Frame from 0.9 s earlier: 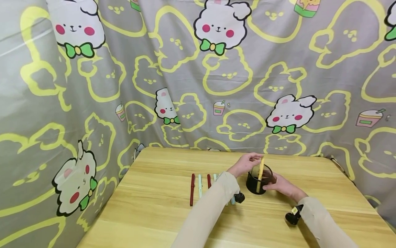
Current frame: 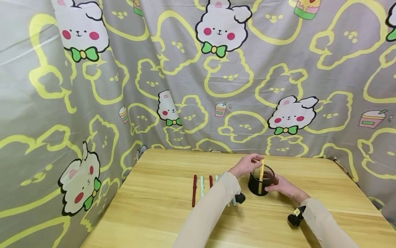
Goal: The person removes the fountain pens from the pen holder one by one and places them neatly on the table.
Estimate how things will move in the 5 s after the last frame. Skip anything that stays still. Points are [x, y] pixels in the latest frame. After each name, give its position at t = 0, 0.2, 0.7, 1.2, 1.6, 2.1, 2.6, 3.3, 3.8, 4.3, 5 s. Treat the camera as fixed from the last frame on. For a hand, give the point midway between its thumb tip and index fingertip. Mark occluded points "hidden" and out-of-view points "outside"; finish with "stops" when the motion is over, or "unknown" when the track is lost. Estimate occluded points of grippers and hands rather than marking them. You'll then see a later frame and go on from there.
yellow fountain pen: [261, 176] [260, 176] [258, 177] [254, 171] [253, 162] [237, 155] [213, 165] [193, 176] [186, 183] [186, 185] [188, 188]
left hand: [266, 162] [262, 162] [259, 162] [254, 157] [249, 146] [233, 139] [211, 147] [194, 159] [188, 167] [187, 170] [189, 173]

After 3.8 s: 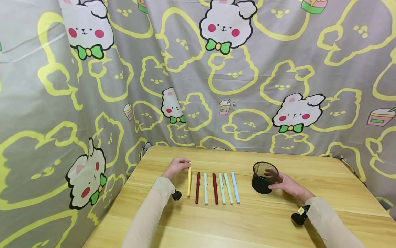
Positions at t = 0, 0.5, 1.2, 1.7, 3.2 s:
left hand: [191, 164] [191, 168] [192, 171] stops

